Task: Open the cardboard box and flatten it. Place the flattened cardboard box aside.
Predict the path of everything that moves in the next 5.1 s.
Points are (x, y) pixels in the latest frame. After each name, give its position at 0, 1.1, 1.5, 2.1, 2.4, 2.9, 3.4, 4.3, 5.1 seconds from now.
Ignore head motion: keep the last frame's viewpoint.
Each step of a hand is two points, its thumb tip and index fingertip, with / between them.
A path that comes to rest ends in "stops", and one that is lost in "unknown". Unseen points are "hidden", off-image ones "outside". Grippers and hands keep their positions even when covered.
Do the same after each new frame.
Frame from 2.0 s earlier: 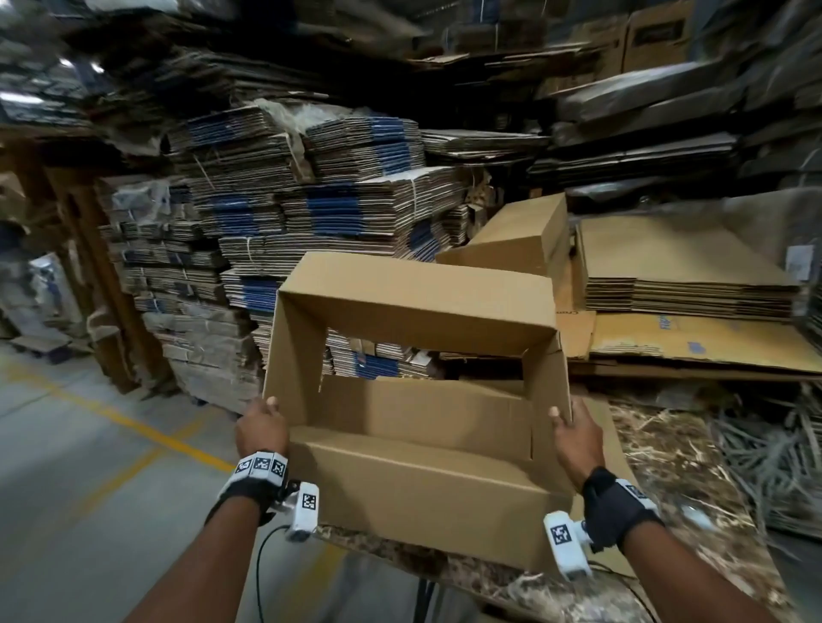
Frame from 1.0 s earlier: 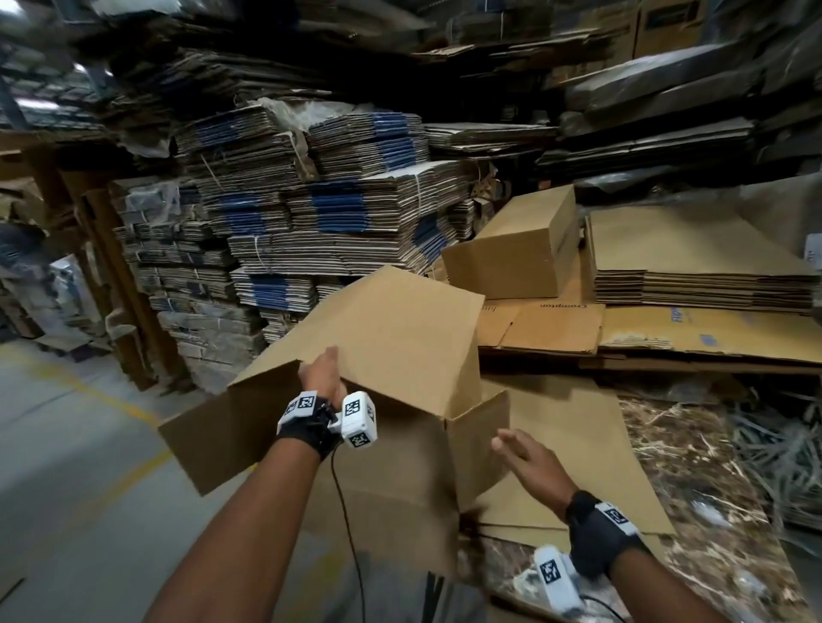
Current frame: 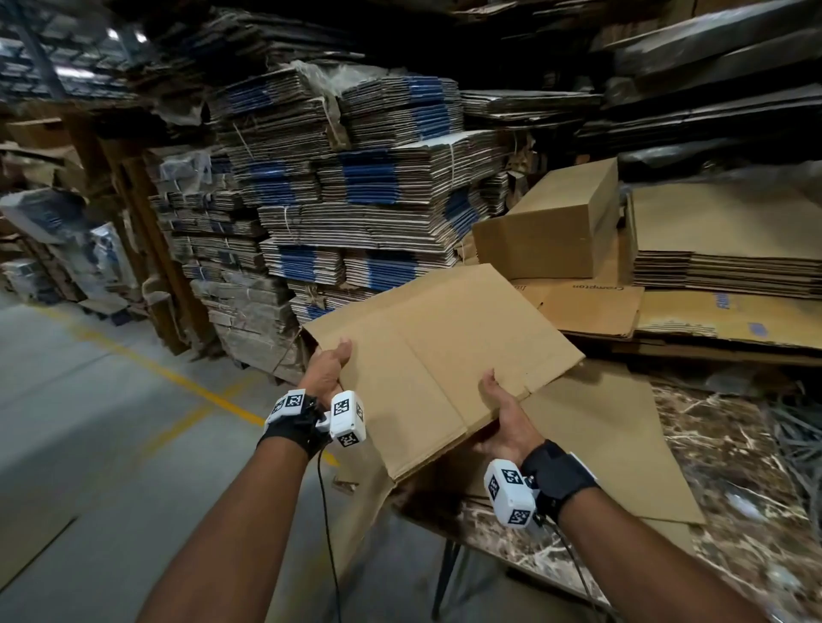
brown cardboard box: (437, 360) (468, 420) (464, 432) (456, 429) (475, 429) (515, 441) (507, 435) (502, 444) (537, 358)
left hand: (350, 337)/(347, 348) (495, 481)/(483, 445) (453, 538)/(451, 497) (471, 555)/(469, 508) (534, 533)/(525, 504) (564, 506)/(534, 487) (486, 459)/(464, 445) (472, 432)/(447, 412) (491, 327)/(481, 344)
right hand: (480, 375)/(468, 384) (515, 449)/(505, 457) (526, 462)/(518, 455) (568, 420)/(566, 411) (594, 448)/(588, 453) (643, 494)/(643, 491) (660, 458)/(661, 458) (531, 436)/(544, 418) (570, 335)/(574, 343)

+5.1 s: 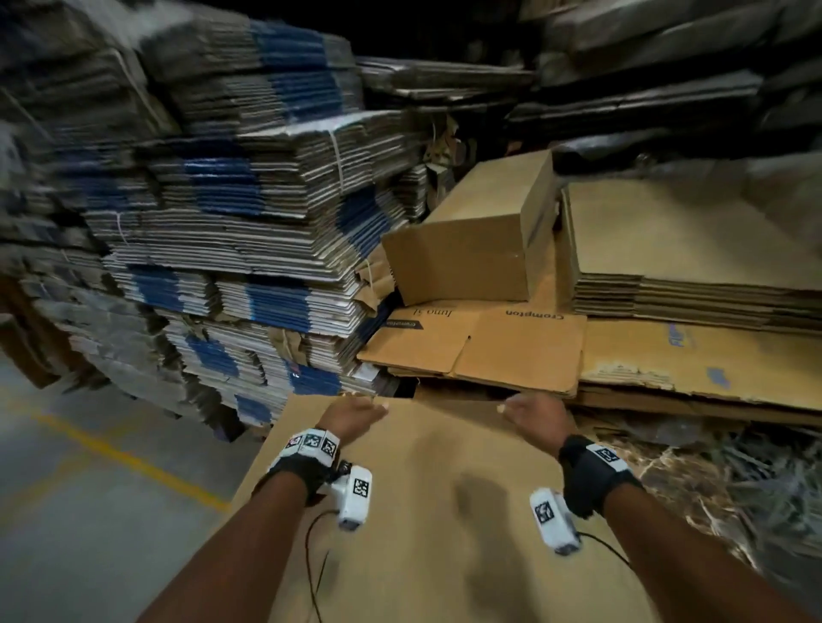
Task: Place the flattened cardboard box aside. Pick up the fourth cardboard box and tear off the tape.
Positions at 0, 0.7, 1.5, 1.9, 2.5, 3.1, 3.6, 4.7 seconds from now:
brown cardboard box: (475, 234) (484, 232) (499, 247) (507, 262) (483, 346) (519, 396) (482, 410) (365, 481)
left hand: (392, 405)/(380, 428) (434, 222)/(418, 221) (458, 227)/(443, 214) (486, 203)/(468, 174) (488, 350)/(423, 304) (452, 584)/(435, 528) outside/(353, 602) outside/(318, 566)
right hand: (500, 410)/(505, 419) (506, 232)/(524, 220) (513, 245)/(542, 225) (569, 244)/(589, 231) (610, 393)/(639, 351) (619, 597)/(640, 555) outside/(567, 618) outside

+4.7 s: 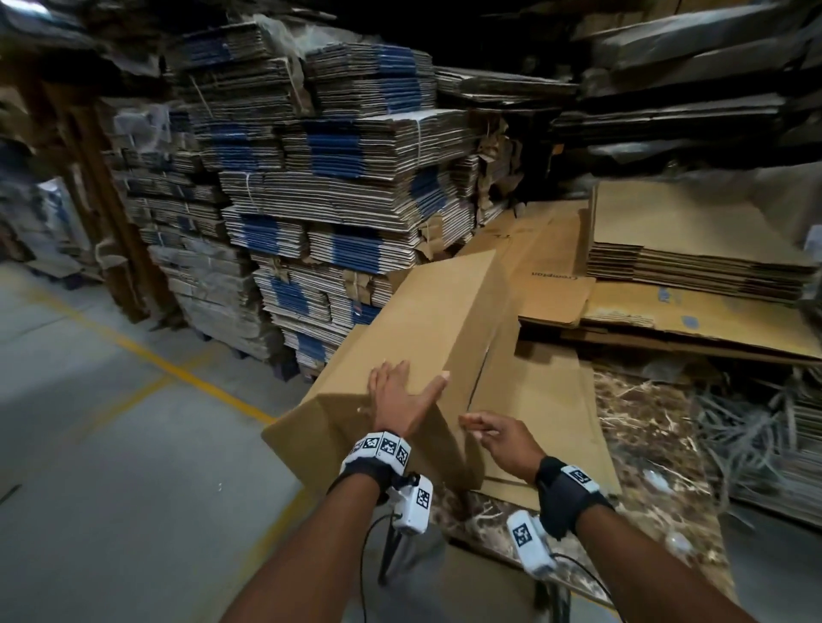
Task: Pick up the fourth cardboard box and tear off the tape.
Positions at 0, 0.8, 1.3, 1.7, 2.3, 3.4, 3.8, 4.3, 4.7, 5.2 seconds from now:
brown cardboard box: (417, 366) (435, 386) (416, 377) (425, 368) (454, 359) (454, 357) (448, 360) (423, 369) (411, 378) (425, 384)
clear packing tape strip: hidden (434, 440) (422, 427) (438, 431) (491, 425) (531, 426) (526, 438) (500, 429) (477, 448) (454, 460)
left hand: (440, 376)/(406, 358) (333, 444)/(345, 396) (400, 385)/(383, 367) (472, 381)/(460, 360) (510, 398)/(485, 353) (535, 370)/(494, 339) (535, 370)/(495, 337) (409, 400)/(411, 360) (339, 414)/(302, 377) (369, 425)/(331, 405)
right hand: (478, 438)/(460, 422) (486, 405)/(502, 357) (516, 407)/(546, 373) (532, 421)/(529, 399) (522, 423)/(513, 407) (556, 423)/(560, 425) (537, 441)/(542, 448) (526, 423)/(526, 431) (499, 447)/(514, 449) (467, 470)/(484, 486)

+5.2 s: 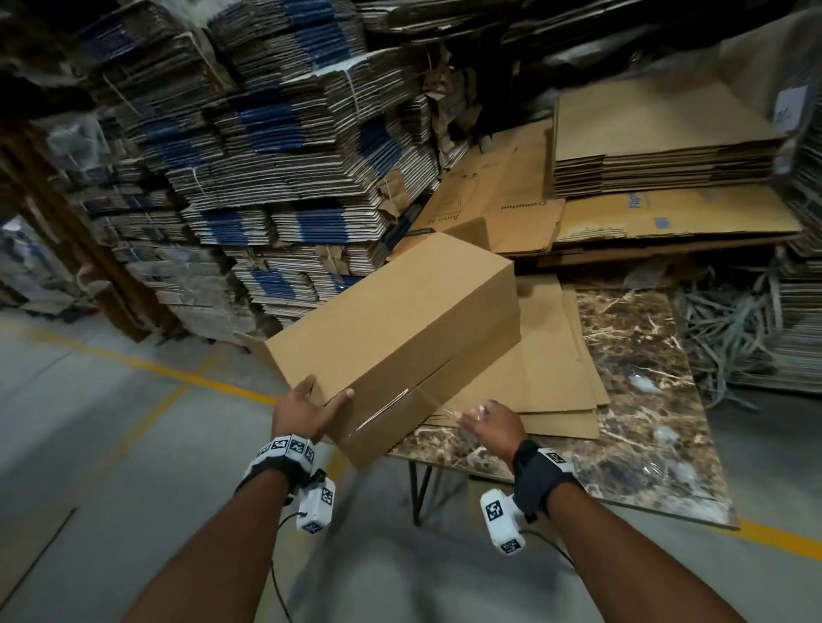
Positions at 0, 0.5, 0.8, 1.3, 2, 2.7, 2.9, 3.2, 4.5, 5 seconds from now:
brown cardboard box: (398, 340) (450, 339) (459, 332) (458, 342) (465, 335) (464, 330) (465, 331) (464, 333) (481, 339) (481, 334)
clear packing tape strip: (439, 405) (588, 425) (603, 427) (573, 428) (584, 408) (563, 384) (571, 394) (563, 406) (743, 441) (731, 420)
left hand: (350, 390)/(313, 379) (442, 414)/(424, 379) (439, 410)/(417, 390) (514, 388)/(463, 386) (508, 378)/(457, 379) (506, 378)/(457, 378) (507, 378)/(458, 377) (505, 375)/(455, 373) (506, 372)/(457, 374) (499, 371)/(453, 367)
right hand: (452, 411)/(472, 422) (565, 399)/(582, 417) (609, 395)/(605, 403) (562, 428)/(559, 422) (524, 395)/(554, 412) (518, 377)/(534, 389) (536, 398)/(561, 389) (536, 412)/(542, 404) (704, 432)/(721, 420) (675, 431)/(695, 442)

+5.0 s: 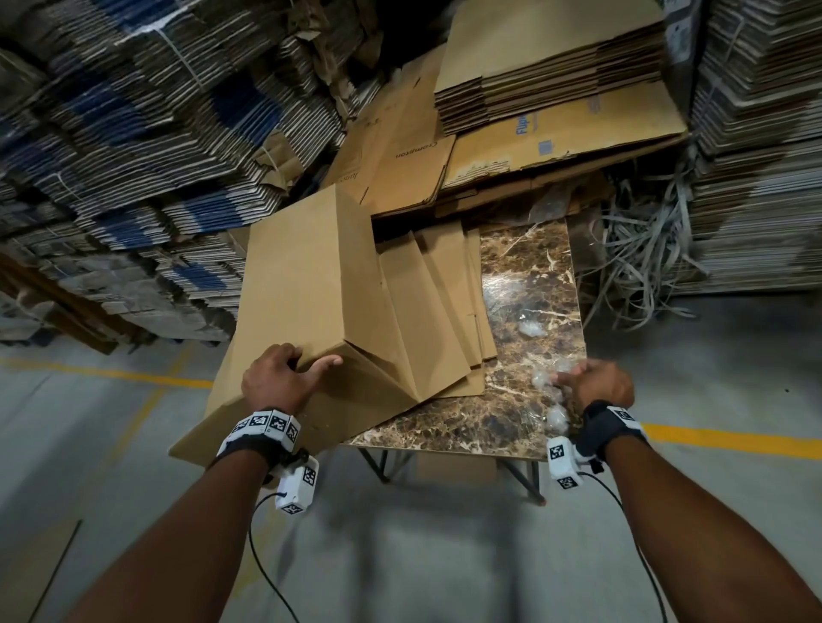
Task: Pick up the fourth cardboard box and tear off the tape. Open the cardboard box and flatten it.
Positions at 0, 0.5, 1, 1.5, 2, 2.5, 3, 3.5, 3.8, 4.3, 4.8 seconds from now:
brown cardboard box: (321, 319) (323, 320) (313, 331) (294, 332) (267, 332) (196, 347) (263, 315) (261, 314) (251, 312) (245, 315) (260, 316)
left hand: (339, 356)/(301, 358) (345, 337)/(306, 363) (365, 353)/(311, 347) (292, 382)/(252, 384) (224, 378)/(206, 387) (111, 417)/(119, 441) (192, 345)/(196, 368) (195, 337)/(197, 360) (218, 318)/(183, 309) (128, 291)/(117, 273) (179, 330)/(192, 356)
right hand: (553, 375)/(570, 384) (568, 381)/(587, 395) (575, 371)/(574, 374) (405, 407)/(430, 417) (359, 409)/(366, 401) (280, 307)/(278, 293) (349, 284)/(358, 301) (289, 275)/(336, 255) (289, 278)/(334, 255) (285, 276)/(334, 256) (283, 283)/(335, 258)

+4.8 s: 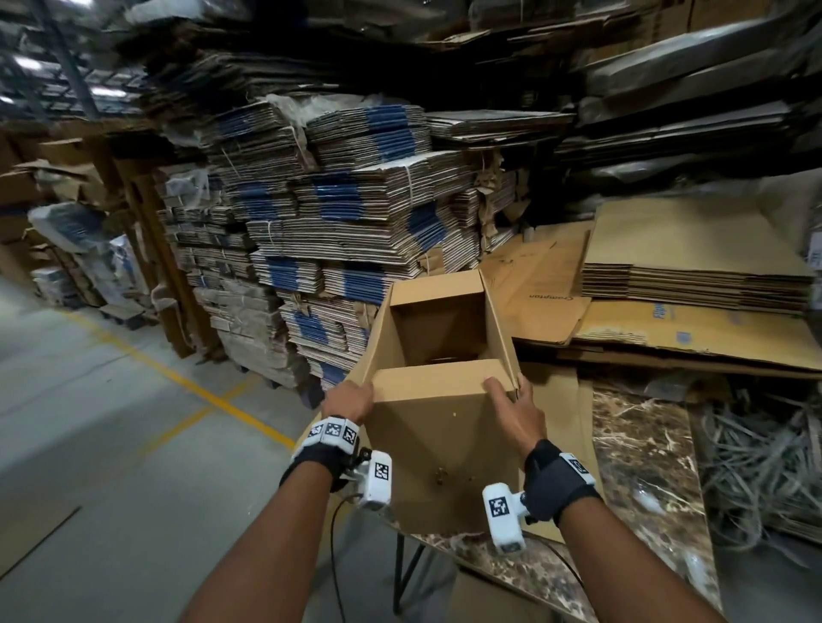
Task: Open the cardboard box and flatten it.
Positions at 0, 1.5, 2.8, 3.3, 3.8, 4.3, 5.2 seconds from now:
brown cardboard box: (439, 392) (394, 386) (423, 380) (427, 399) (446, 400) (437, 424) (441, 419)
left hand: (370, 377)/(359, 401) (397, 426)/(381, 442) (457, 456)/(460, 455) (453, 458)/(445, 460) (448, 475)/(440, 481) (440, 463)/(428, 443) (309, 432)/(282, 421)
right hand: (486, 375)/(515, 369) (481, 387)/(501, 379) (500, 417)/(569, 347) (553, 366)/(558, 389) (626, 425)/(662, 431) (577, 426)/(583, 423) (575, 422)/(584, 431)

